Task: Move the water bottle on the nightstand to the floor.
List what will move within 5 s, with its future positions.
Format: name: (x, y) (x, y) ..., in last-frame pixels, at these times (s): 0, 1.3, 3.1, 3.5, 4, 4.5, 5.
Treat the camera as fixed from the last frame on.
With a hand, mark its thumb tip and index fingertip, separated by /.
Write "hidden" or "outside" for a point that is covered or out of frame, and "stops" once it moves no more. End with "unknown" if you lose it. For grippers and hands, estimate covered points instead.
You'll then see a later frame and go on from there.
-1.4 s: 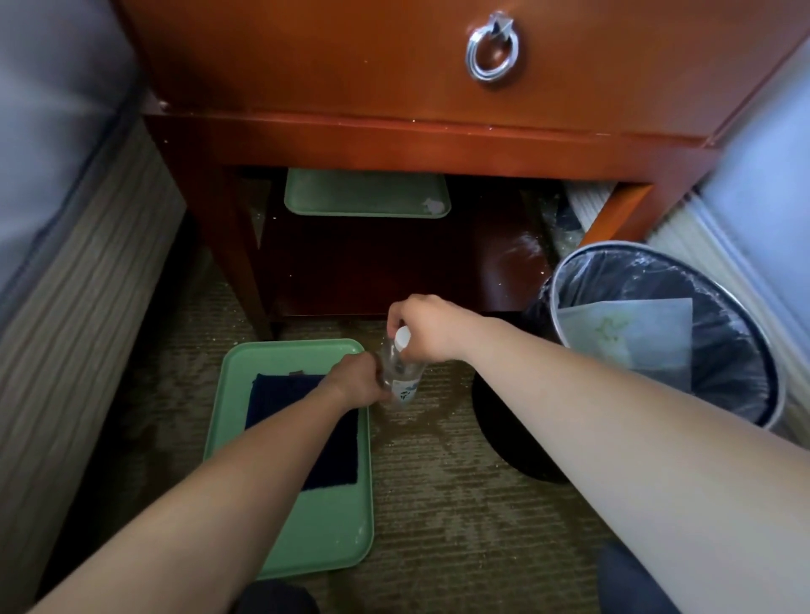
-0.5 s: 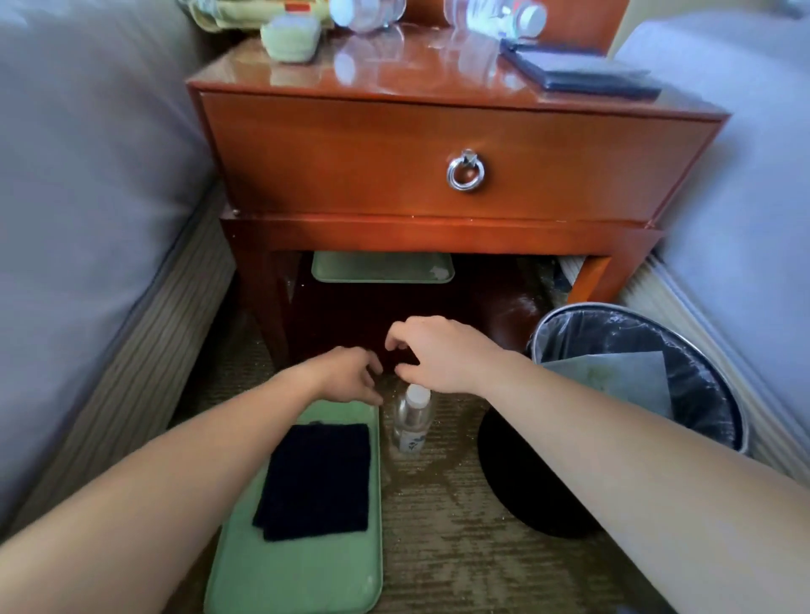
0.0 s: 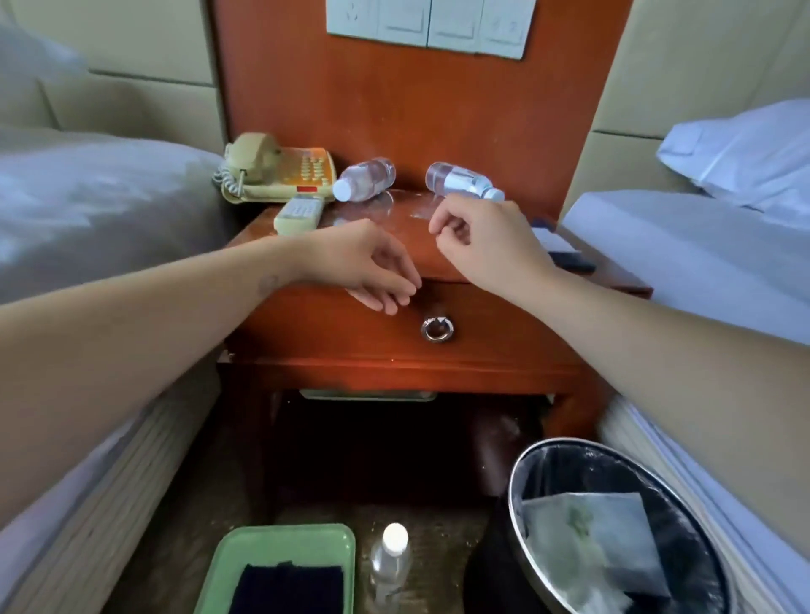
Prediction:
clear water bottle with white cap: (461, 182) (452, 157) (410, 470) outside outside outside outside
left hand: (414, 288)/(417, 286) (406, 196)/(393, 171) (401, 554)/(406, 504) outside outside outside (358, 549)/(366, 510)
right hand: (449, 231)/(434, 234) (471, 128)/(487, 125) (392, 408)/(416, 409) (397, 569)/(422, 572) outside outside (359, 498)/(386, 518)

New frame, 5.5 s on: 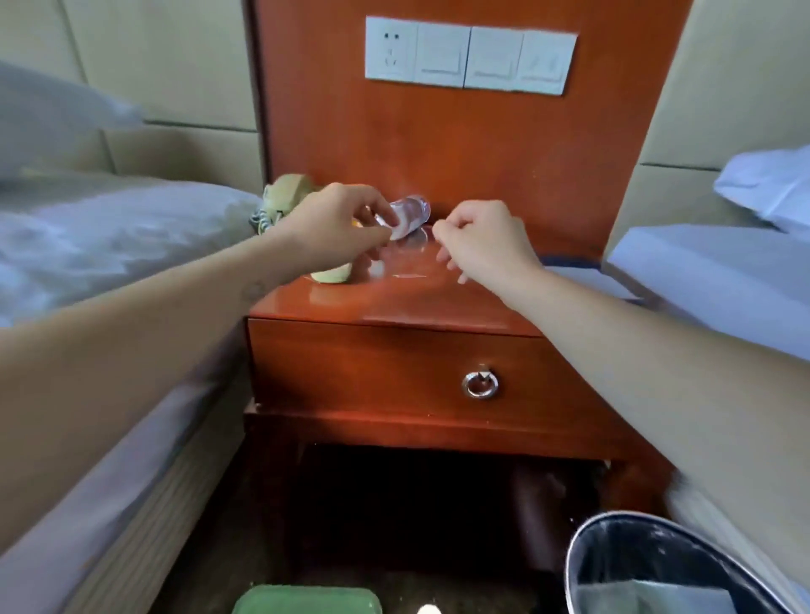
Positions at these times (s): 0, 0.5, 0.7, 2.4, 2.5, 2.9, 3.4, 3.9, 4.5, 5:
clear water bottle with white cap: (406, 216) (403, 211) (410, 209) hidden hidden outside outside outside outside outside
left hand: (386, 229)/(395, 224) (369, 216)/(376, 222) (367, 213)/(385, 218) unknown
right hand: (438, 225)/(434, 241) (409, 239)/(393, 214) (384, 236)/(373, 221) unknown

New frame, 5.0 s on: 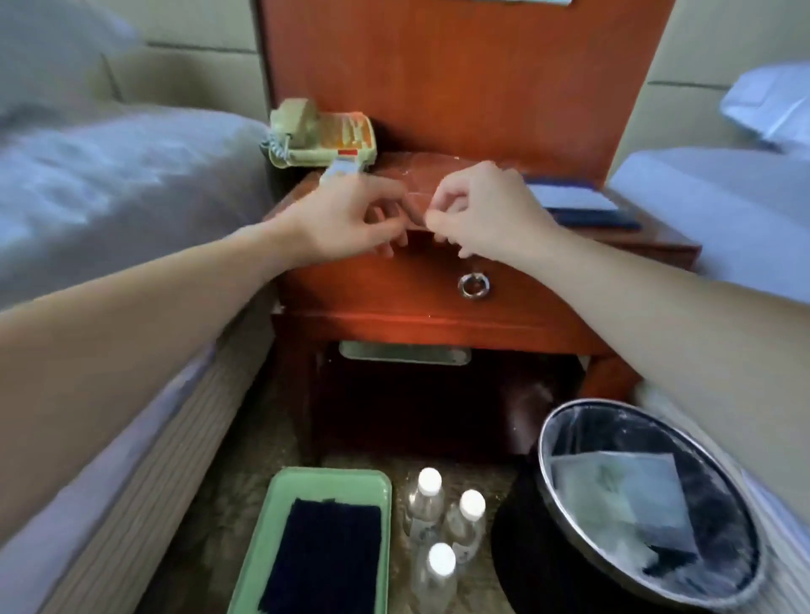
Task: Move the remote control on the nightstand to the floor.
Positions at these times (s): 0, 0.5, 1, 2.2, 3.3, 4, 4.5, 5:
beige remote control: (340, 170) (340, 170) (356, 179) (260, 400) outside outside stops
left hand: (399, 225)/(417, 226) (316, 152)/(316, 150) (353, 175)/(352, 158) (259, 417)/(249, 379) outside outside (241, 407)/(238, 381) (454, 132)/(452, 129)
right hand: (422, 214)/(424, 222) (370, 169)/(374, 167) (370, 175)/(378, 168) (286, 410)/(284, 374) outside outside/(258, 609) (313, 470)/(304, 429) (553, 150)/(537, 132)

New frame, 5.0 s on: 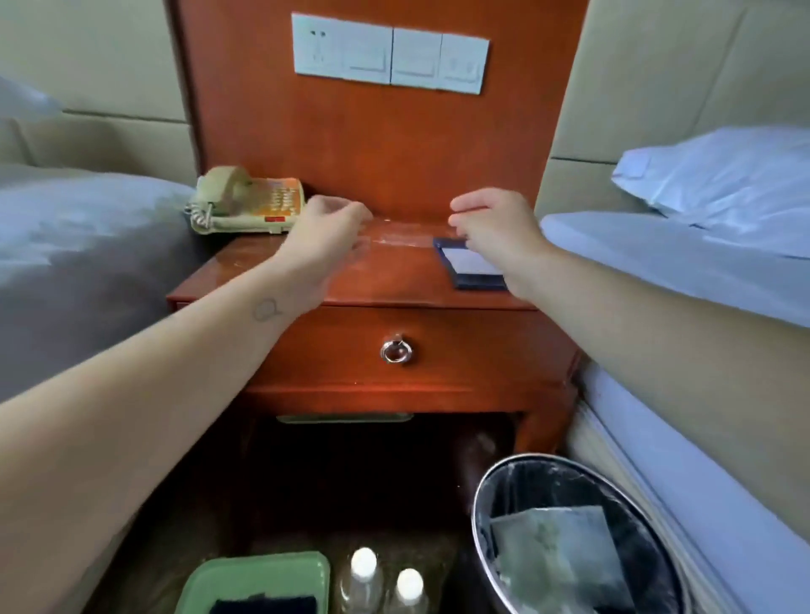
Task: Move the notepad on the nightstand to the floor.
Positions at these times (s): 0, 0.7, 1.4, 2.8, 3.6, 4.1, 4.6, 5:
dark blue notepad with white paper: (470, 263) (487, 265) (310, 276) outside outside outside outside outside
left hand: (365, 212)/(364, 209) (456, 241)/(437, 246) (251, 283)/(257, 270) outside outside outside outside (215, 593)/(225, 533)
right hand: (460, 227)/(445, 210) (528, 260)/(531, 253) (351, 294)/(351, 286) outside outside outside outside outside/(257, 571)

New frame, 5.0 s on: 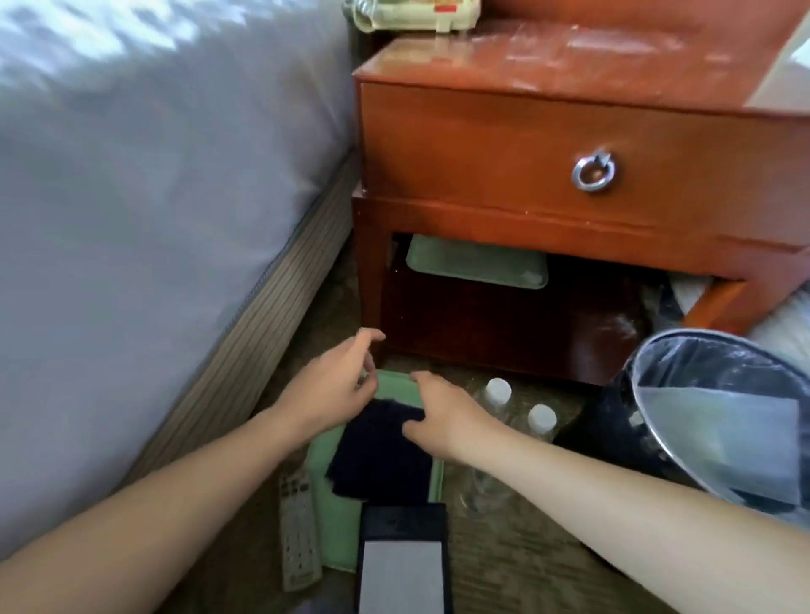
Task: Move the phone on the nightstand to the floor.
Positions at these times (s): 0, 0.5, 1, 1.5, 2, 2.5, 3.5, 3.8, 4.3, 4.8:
beige and orange corded telephone: (415, 14) (415, 14) (415, 14) (418, 4) outside outside (680, 280) (727, 404) (700, 599) outside
left hand: (379, 370)/(387, 328) outside outside outside outside outside (639, 173)/(553, 227) (780, 371)/(618, 344) outside/(621, 583) outside
right hand: (402, 419)/(410, 365) outside outside outside outside outside outside outside outside outside

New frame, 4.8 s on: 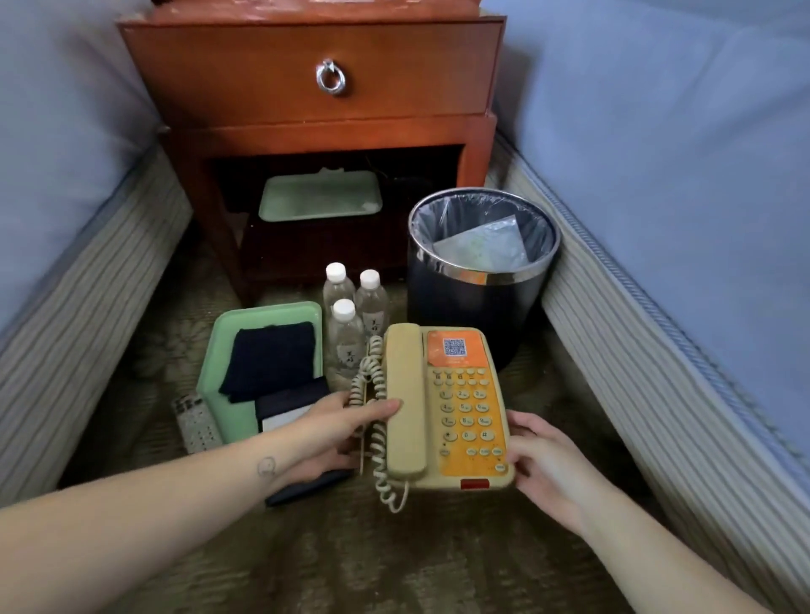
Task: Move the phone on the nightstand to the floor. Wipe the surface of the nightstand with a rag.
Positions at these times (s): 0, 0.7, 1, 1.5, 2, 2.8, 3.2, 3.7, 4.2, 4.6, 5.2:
beige and orange corded telephone: (440, 408) (487, 466) (486, 471) (463, 485) (463, 485) (463, 485) (463, 485) (463, 485) hidden hidden hidden
dark blue folded rag: (271, 361) (271, 361) (271, 361) (271, 361) (266, 358) (255, 345) (242, 322) (220, 234) (171, 13) outside (203, 28)
left hand: (401, 408)/(392, 401) (457, 467)/(436, 445) (458, 467)/(431, 442) (282, 363)/(291, 348) (241, 365)/(232, 362) (238, 343)/(236, 339) (206, 303)/(214, 308) (167, 215)/(177, 211) (100, 3)/outside outside (183, 3)/outside
right hand: (495, 461)/(489, 416) (538, 512)/(530, 491) (534, 474)/(538, 463) (338, 351)/(317, 329) (292, 356)/(299, 342) (276, 339)/(281, 331) (273, 306)/(261, 306) (275, 228)/(262, 222) outside outside (202, 1)/outside

